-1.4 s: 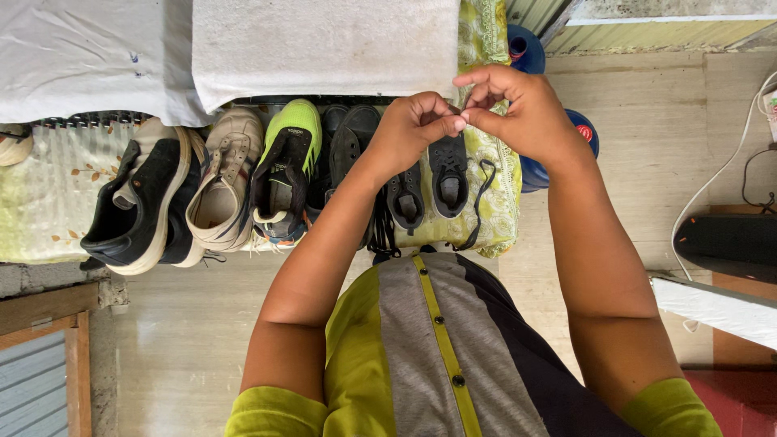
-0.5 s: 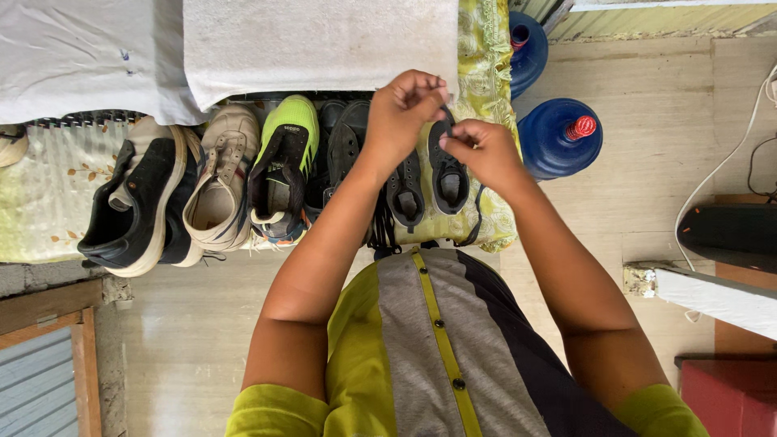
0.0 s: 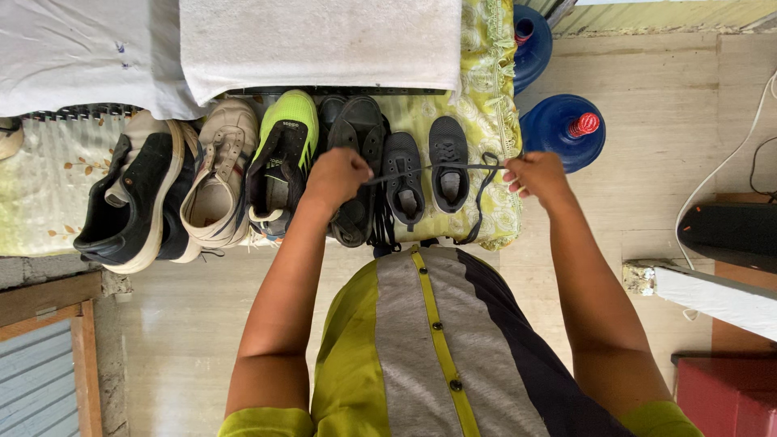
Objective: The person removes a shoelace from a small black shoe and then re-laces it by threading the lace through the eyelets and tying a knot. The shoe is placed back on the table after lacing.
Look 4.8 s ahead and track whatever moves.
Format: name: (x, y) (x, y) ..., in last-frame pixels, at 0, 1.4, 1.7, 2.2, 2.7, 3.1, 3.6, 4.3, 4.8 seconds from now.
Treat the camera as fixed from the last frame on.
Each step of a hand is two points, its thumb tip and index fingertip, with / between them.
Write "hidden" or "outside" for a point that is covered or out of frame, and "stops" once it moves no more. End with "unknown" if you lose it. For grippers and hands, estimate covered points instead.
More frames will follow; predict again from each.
black shoelace: (442, 166) (451, 154) (453, 154) (453, 162) stops
left hand: (369, 166)/(366, 164) (445, 163)/(447, 150) (446, 159)/(443, 154) (449, 158)/(444, 162) (449, 154)/(442, 165) (439, 163)/(440, 160) (425, 168)/(426, 164) (438, 157)/(426, 164) (436, 156)/(434, 159)
right hand: (505, 162)/(506, 169) (457, 154)/(455, 148) (458, 156)/(461, 148) (456, 171)/(460, 167) (463, 164)/(472, 157) (469, 164)/(474, 165) (474, 167)/(478, 167) (478, 160)/(476, 153) (477, 162)/(472, 154)

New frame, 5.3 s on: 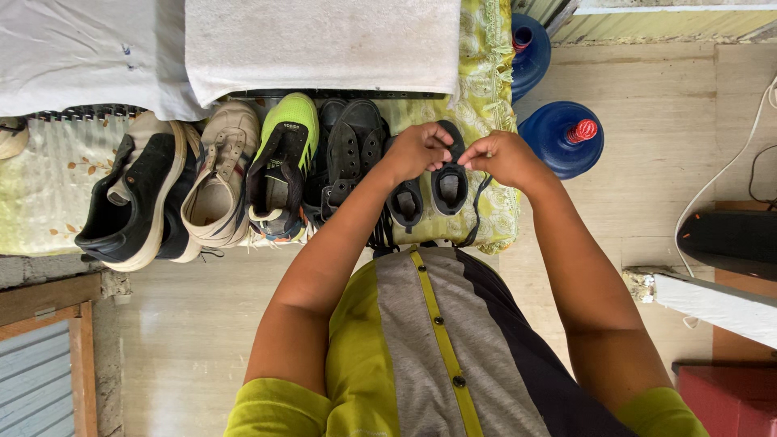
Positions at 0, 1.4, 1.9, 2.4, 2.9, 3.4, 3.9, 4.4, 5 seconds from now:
left hand: (447, 154)/(448, 145) (443, 156)/(448, 140) (441, 152)/(442, 155) (448, 161)/(442, 165) (429, 172)/(423, 172) (423, 171)/(420, 170) (421, 168)/(417, 168) (420, 151)/(415, 154) (453, 136)/(456, 132)
right hand: (467, 166)/(463, 163) (451, 162)/(453, 155) (455, 155)/(458, 145) (458, 165)/(461, 159) (476, 165)/(477, 162) (481, 166)/(484, 162) (484, 166)/(485, 163) (480, 150)/(476, 144) (448, 153)/(453, 156)

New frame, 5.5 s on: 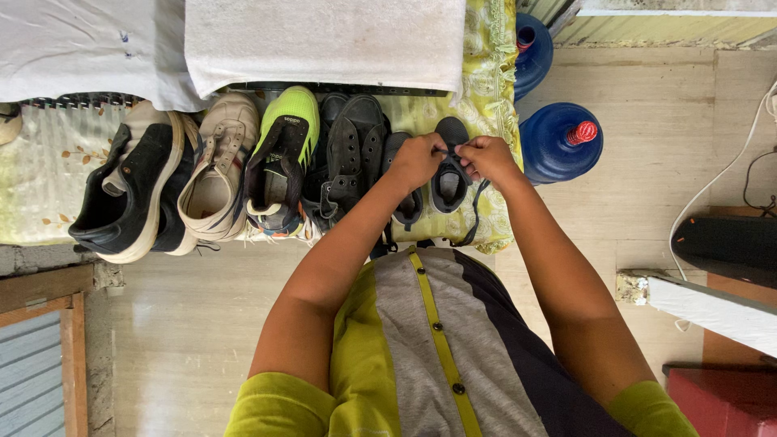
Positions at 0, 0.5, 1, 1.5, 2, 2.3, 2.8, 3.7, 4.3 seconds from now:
left hand: (446, 155)/(443, 147) (444, 160)/(434, 155) (445, 166)/(439, 152) (441, 169)/(456, 163) (444, 169)/(437, 164) (440, 170)/(439, 166) (442, 162)/(441, 163) (445, 171)/(444, 168) (439, 172)/(440, 171)
right hand: (458, 150)/(461, 155) (460, 158)/(456, 155) (453, 146)/(455, 146) (448, 140)/(450, 138) (457, 164)/(473, 160) (458, 175)/(458, 169) (460, 171)/(469, 160) (457, 176)/(462, 168) (464, 172)/(466, 169)

